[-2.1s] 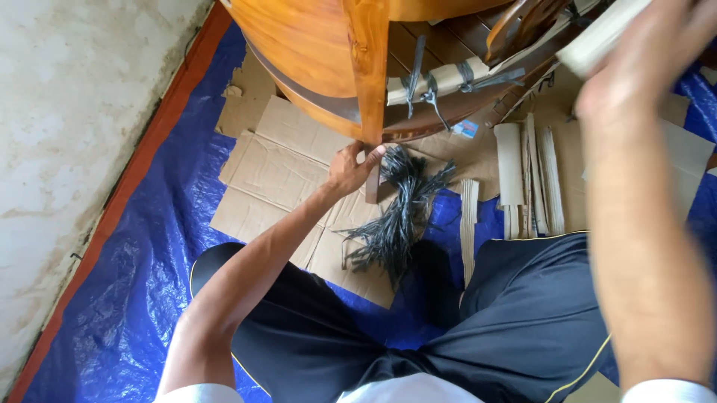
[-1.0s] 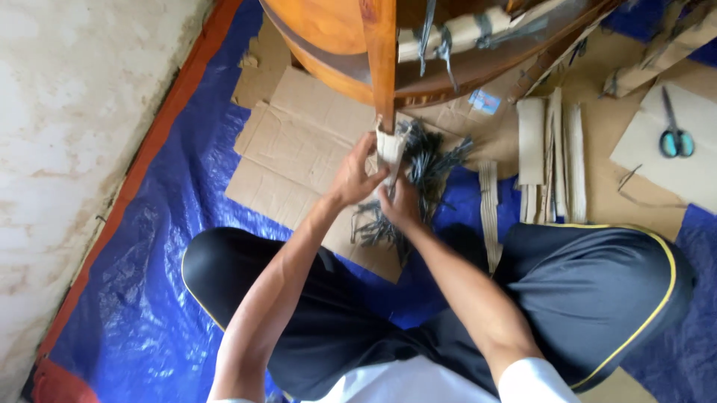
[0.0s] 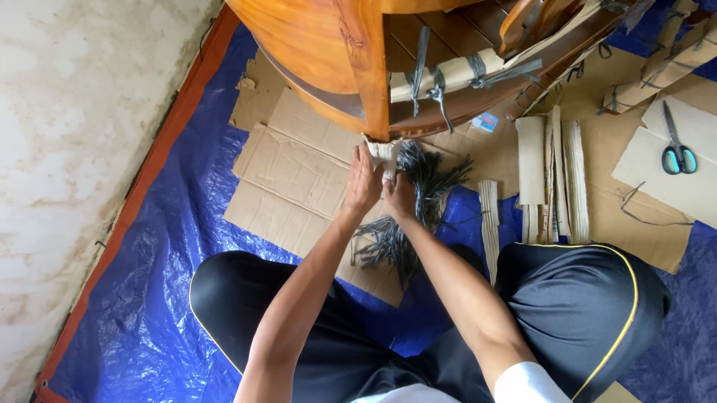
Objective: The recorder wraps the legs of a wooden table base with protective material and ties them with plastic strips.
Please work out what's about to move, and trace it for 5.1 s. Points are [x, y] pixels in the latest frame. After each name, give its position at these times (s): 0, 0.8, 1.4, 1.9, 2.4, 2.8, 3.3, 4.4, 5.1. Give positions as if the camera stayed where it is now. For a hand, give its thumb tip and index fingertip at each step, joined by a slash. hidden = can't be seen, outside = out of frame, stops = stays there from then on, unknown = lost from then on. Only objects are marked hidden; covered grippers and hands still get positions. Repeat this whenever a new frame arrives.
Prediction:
corrugated cardboard wrap: [384, 160] [378, 174] stops
large bundle of dark plastic strips: [414, 201] [444, 212] [446, 214] [471, 203] stops
small bundle of dark plastic strips: hidden hidden [466, 210] [482, 207] [497, 204] [464, 203] [435, 211] [421, 215] [421, 218]
left hand: [382, 168]/[365, 140] [388, 170]/[375, 145] [393, 174]/[363, 139] [380, 181]/[354, 168] [404, 216]/[399, 202] [392, 222]/[389, 206] [398, 182]/[398, 182] [380, 172]/[379, 166] [382, 180]/[377, 173]
right hand: [384, 179]/[392, 176] [422, 227]/[429, 217] [459, 213]/[474, 215] [475, 209]/[476, 209] [474, 204]/[489, 203] [437, 206]/[450, 209] [428, 208]/[431, 206] [417, 215]/[426, 210] [417, 214]/[427, 212]

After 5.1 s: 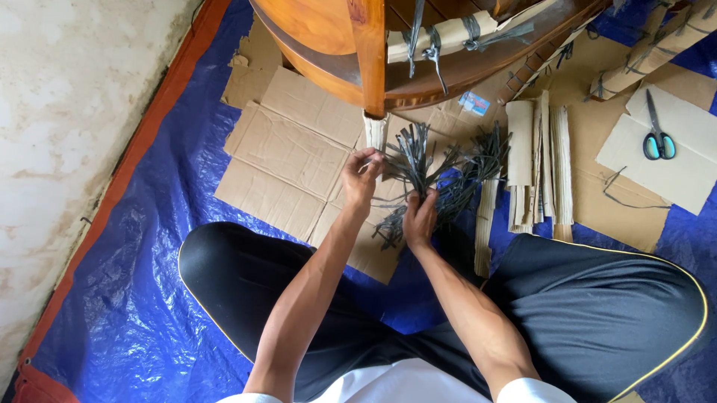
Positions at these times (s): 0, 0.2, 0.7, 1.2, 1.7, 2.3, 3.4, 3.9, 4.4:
small bundle of dark plastic strips: [418, 179] [418, 180] [428, 185] [407, 213] stops
single dark plastic strip: hidden [389, 165] [375, 147] [373, 147] [386, 140] [373, 131] [373, 136] [373, 145] [373, 137]
left hand: [379, 156]/[373, 149] [378, 155]/[377, 150] [354, 127]/[351, 118] [369, 132]/[367, 124] [378, 136]/[353, 117] [371, 139]/[361, 120] [365, 136]/[361, 139] [372, 146]/[368, 148] [377, 153]/[373, 153]
right hand: [413, 192]/[422, 190] [413, 192]/[422, 190] [425, 195]/[435, 193] [398, 163]/[389, 152] [414, 150]/[413, 149] [368, 127]/[372, 116] [376, 133]/[388, 133] [384, 143]/[379, 132] [378, 139]/[375, 127]

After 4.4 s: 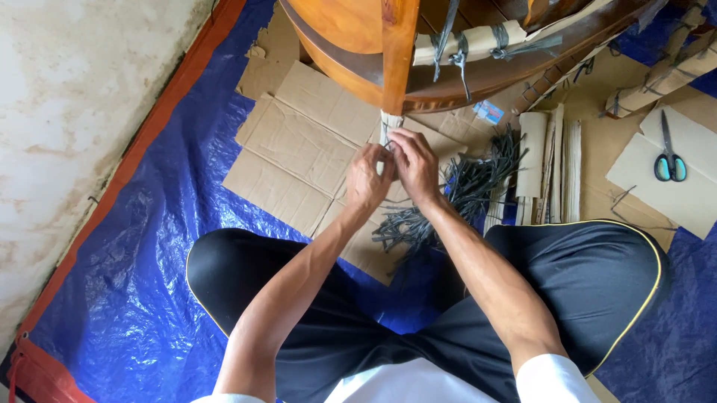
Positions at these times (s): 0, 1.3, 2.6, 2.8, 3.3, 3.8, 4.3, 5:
left hand: [390, 157]/[387, 157] [388, 142]/[382, 139] [355, 126]/[364, 129] [354, 127]/[362, 131] [364, 127]/[373, 129] [384, 130]/[380, 134] [388, 137]/[386, 138] [391, 135]/[393, 141]
right hand: [393, 143]/[391, 132] [398, 149]/[395, 140] [413, 135]/[418, 131] [394, 141]/[406, 133] [406, 133]/[409, 140] [402, 134]/[403, 140] [398, 143]/[394, 149] [403, 138]/[399, 141]

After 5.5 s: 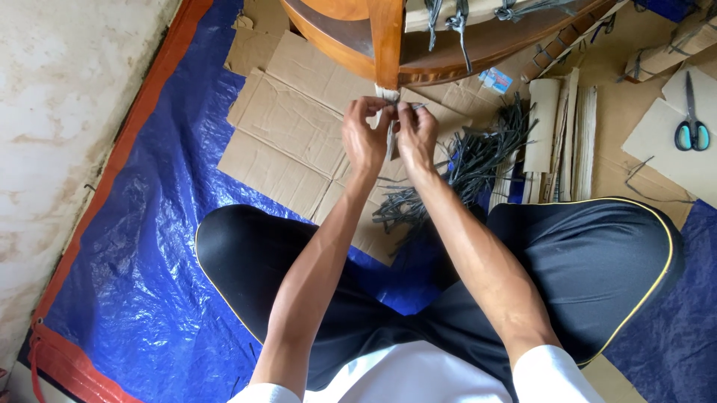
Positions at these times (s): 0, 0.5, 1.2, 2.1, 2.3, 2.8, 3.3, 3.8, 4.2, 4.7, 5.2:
small bundle of dark plastic strips: [426, 196] [426, 196] [447, 172] [442, 147] [431, 139] [413, 148] [410, 150] [406, 164] [403, 170] stops
left hand: [389, 109]/[379, 104] [378, 102]/[374, 103] [381, 118]/[376, 115] [385, 140]/[385, 135] [394, 140]/[396, 136] [399, 127]/[388, 124] [388, 122]/[383, 125] [384, 135]/[380, 131] [392, 135]/[386, 131] [380, 135]/[382, 133] [377, 127]/[377, 128]
right hand: [404, 102]/[396, 109] [407, 102]/[398, 110] [444, 154]/[450, 152] [436, 159]/[445, 158] [423, 150]/[433, 152] [405, 161]/[417, 160] [403, 166]/[411, 168] [399, 174]/[405, 176] [394, 180]/[401, 179] stops

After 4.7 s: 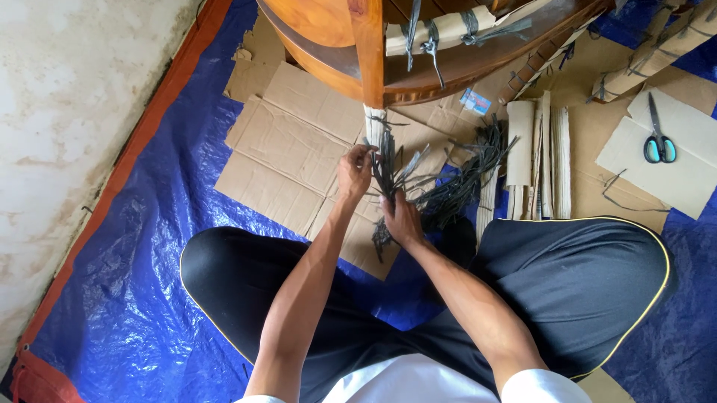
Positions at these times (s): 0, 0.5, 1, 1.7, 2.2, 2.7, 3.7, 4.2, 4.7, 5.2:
small bundle of dark plastic strips: [389, 185] [390, 183] [415, 186] [430, 187] stops
single dark plastic strip: [374, 160] [369, 153] [342, 132] [366, 149] [382, 141] [376, 140] [383, 156] [376, 152] [376, 150] [361, 145]
left hand: [372, 153]/[374, 151] [369, 145]/[368, 146] [319, 113]/[324, 110] [361, 134]/[365, 135] [361, 137]/[358, 118] [362, 133]/[364, 129] [362, 147]/[367, 142] [370, 158]/[372, 148] [377, 161]/[375, 152] [383, 163]/[382, 154]
right hand: [382, 198]/[391, 197] [385, 198]/[391, 198] [412, 192]/[421, 193] [378, 172]/[371, 172] [407, 139]/[406, 138] [395, 143]/[396, 137] [395, 154]/[385, 145] [383, 152]/[380, 143] [382, 150]/[381, 143] [386, 156]/[373, 140]

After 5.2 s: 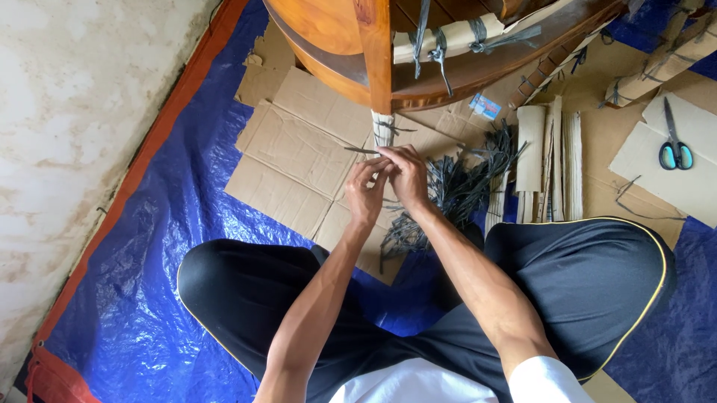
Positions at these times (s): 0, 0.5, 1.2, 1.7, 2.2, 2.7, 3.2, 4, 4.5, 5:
single dark plastic strip: [367, 151] [382, 148] [394, 150] [392, 139] [386, 137] [381, 141] [384, 144] [388, 148] [386, 154] [389, 147]
left hand: [389, 169]/[388, 160] [370, 152]/[382, 137] [390, 144]/[393, 149] [357, 136]/[367, 135] [348, 129]/[355, 132] [348, 137]/[357, 137] [363, 134]/[366, 136] [383, 142]/[380, 145] stops
right hand: [392, 162]/[379, 146] [387, 156]/[385, 153] [394, 153]/[399, 151] [420, 138]/[420, 143] [423, 138]/[430, 137] [395, 141]/[403, 150] [403, 142]/[395, 150] [394, 149]/[395, 152] [388, 157]/[380, 160] [393, 148]/[389, 152]

